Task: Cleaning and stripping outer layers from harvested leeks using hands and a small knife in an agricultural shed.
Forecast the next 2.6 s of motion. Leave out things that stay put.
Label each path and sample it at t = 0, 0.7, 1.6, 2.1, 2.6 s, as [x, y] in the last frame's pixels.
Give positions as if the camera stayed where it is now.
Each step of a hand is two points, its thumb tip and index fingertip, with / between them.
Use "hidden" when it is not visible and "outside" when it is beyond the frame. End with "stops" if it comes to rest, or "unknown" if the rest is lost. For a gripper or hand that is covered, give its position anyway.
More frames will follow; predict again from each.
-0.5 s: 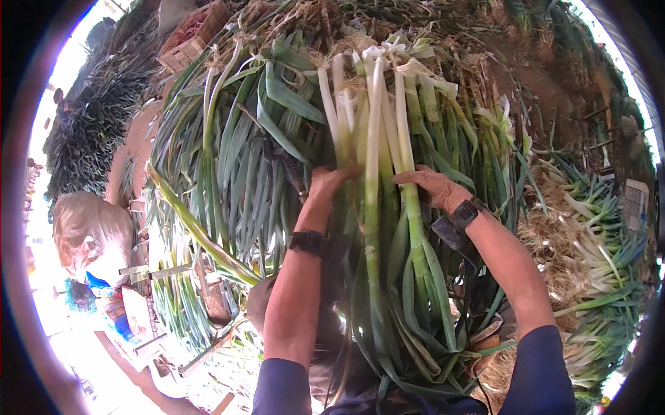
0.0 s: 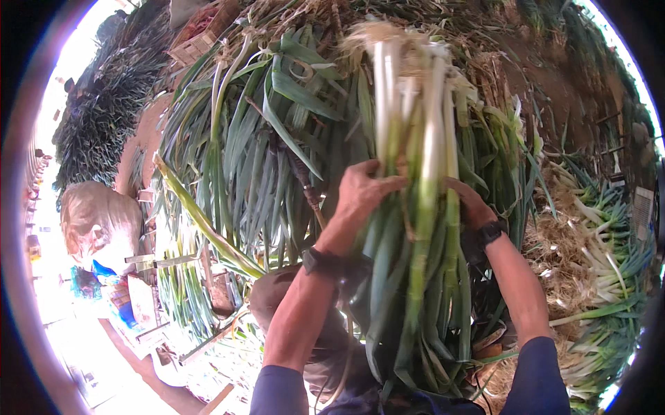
bunch of peeled leeks: [416, 192] [446, 198] [337, 331] outside hidden
left hand: [399, 181]/[387, 171] [449, 187]/[434, 182] [279, 366]/[261, 287] outside/[164, 408] outside/[518, 282]
right hand: [441, 183]/[424, 181] [471, 189]/[447, 190] [391, 411]/[344, 345] unknown

